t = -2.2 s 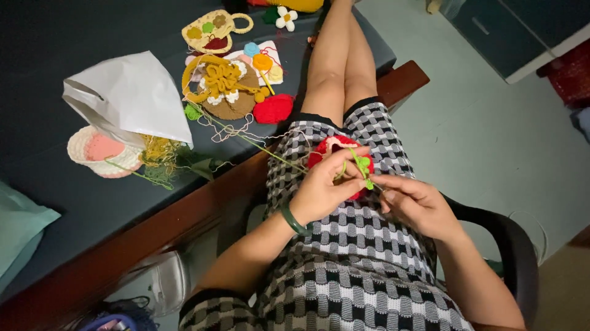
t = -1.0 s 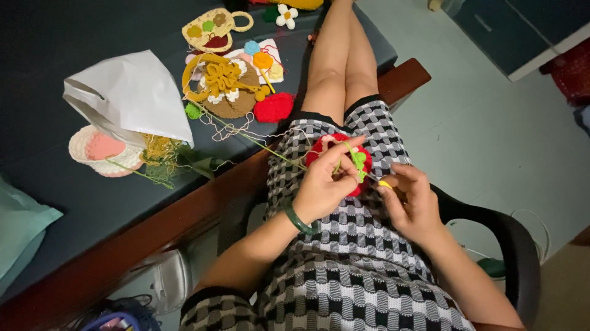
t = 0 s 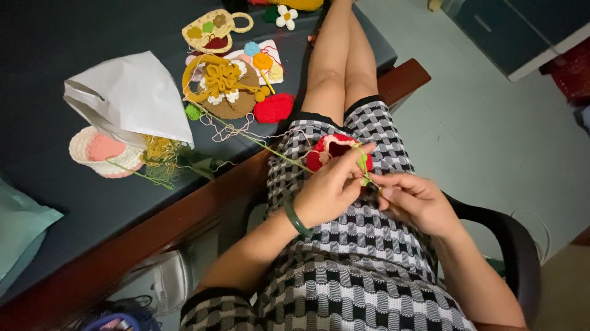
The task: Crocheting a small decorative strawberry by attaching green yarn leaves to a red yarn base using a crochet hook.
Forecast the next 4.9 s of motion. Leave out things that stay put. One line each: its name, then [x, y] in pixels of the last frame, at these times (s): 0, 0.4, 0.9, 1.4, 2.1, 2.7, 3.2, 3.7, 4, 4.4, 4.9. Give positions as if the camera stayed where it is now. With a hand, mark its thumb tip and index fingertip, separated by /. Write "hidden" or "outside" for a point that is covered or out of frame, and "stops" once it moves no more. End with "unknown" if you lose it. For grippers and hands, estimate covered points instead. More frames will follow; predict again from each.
left hand: [358, 181]/[370, 144] [365, 179]/[365, 142] [360, 179]/[369, 140] [354, 180]/[365, 145] [355, 180]/[364, 147] [357, 176]/[358, 147] [368, 180]/[359, 146] [358, 176]/[358, 146] [359, 177]/[360, 145] [359, 181]/[361, 157] [358, 180]/[376, 160]
right hand: [385, 192]/[371, 177] [384, 182]/[375, 162] [386, 185]/[376, 178] [393, 191]/[370, 178] [392, 192]/[367, 178] [387, 196]/[369, 178] [380, 183]/[380, 173] [394, 191]/[376, 181] [382, 192]/[371, 179] stops

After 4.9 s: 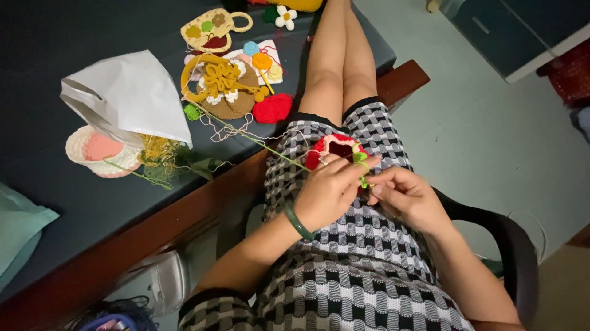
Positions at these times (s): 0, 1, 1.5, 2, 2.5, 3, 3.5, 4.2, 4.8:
left hand: [358, 180]/[376, 160] [351, 184]/[361, 144] [355, 186]/[367, 149] [362, 182]/[370, 151] [356, 181]/[358, 140] [349, 185]/[362, 144] [351, 183]/[366, 145] [359, 176]/[365, 145] [359, 179]/[372, 149]
right hand: [375, 190]/[367, 180] [382, 188]/[378, 185] [384, 194]/[365, 179] [376, 187]/[366, 173] [378, 187]/[390, 166] [386, 187]/[391, 166] [388, 196]/[375, 171] [382, 182]/[373, 158] [395, 185]/[376, 178]

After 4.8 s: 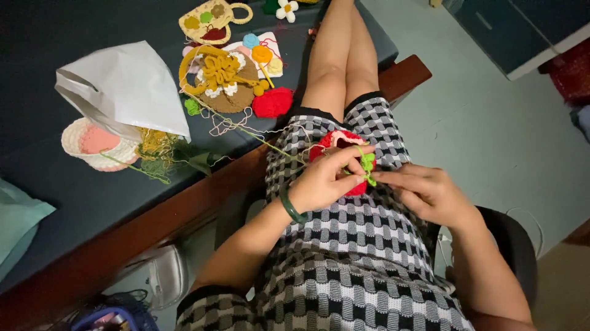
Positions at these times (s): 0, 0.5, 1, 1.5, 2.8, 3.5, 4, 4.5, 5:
left hand: [360, 177]/[375, 146] [358, 174]/[372, 143] [356, 173]/[370, 144] [357, 176]/[367, 158] [361, 172]/[361, 141] [358, 176]/[361, 140] [358, 182]/[366, 157] [359, 181]/[364, 142] [351, 181]/[360, 139]
right hand: [397, 183]/[378, 176] [392, 185]/[372, 175] [399, 189]/[374, 176] [398, 189]/[372, 177] [378, 180]/[375, 169] [389, 187]/[376, 177] [378, 186]/[367, 177] [374, 187]/[383, 166] [385, 185]/[379, 181]

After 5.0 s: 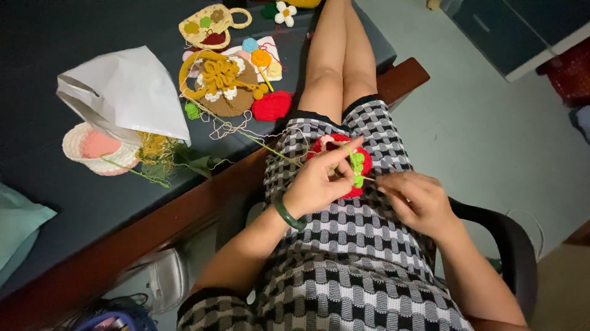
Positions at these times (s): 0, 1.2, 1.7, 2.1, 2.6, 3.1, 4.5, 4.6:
left hand: [350, 183]/[358, 141] [357, 178]/[360, 140] [351, 185]/[362, 138] [348, 182]/[370, 144] [351, 184]/[374, 151] [346, 180]/[369, 150] [363, 175]/[371, 148] [360, 178]/[370, 144]
right hand: [383, 186]/[377, 182] [374, 183]/[381, 161] [384, 186]/[391, 167] [384, 192]/[384, 168] [384, 195]/[371, 176] [380, 190]/[378, 166] [387, 181]/[380, 161] [386, 184]/[382, 170]

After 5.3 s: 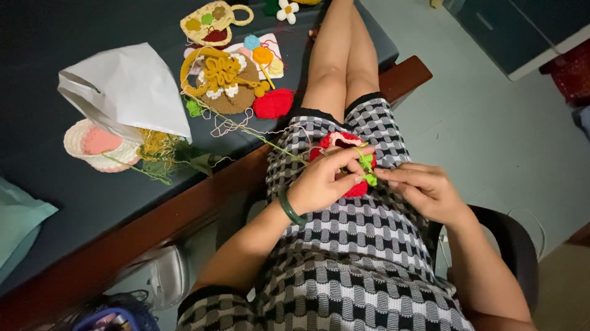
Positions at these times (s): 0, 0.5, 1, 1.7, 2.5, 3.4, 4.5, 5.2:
left hand: [361, 176]/[375, 148] [360, 175]/[368, 166] [358, 175]/[366, 163] [354, 174]/[364, 158] [359, 170]/[360, 147] [354, 166]/[358, 142] [360, 176]/[374, 174] [351, 186]/[363, 141]
right hand: [392, 183]/[378, 175] [394, 186]/[377, 180] [396, 191]/[374, 184] [394, 192]/[375, 185] [380, 186]/[372, 183] [389, 190]/[372, 179] [379, 184]/[371, 175] [386, 188]/[378, 187]

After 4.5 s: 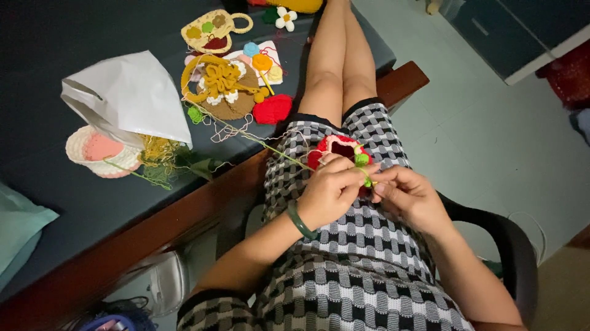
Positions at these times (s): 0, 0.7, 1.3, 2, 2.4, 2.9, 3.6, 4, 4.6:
left hand: [359, 179]/[372, 176] [350, 189]/[361, 145] [358, 186]/[367, 149] [358, 183]/[360, 143] [350, 189]/[362, 138] [350, 187]/[371, 147] [360, 181]/[379, 158] [358, 179]/[366, 137] [358, 183]/[373, 147]
right hand: [377, 187]/[369, 178] [384, 190]/[377, 190] [388, 194]/[369, 179] [375, 185]/[380, 169] [385, 189]/[380, 189] [389, 200]/[382, 198] [380, 188]/[368, 167] [383, 184]/[374, 173] [398, 195]/[373, 185]

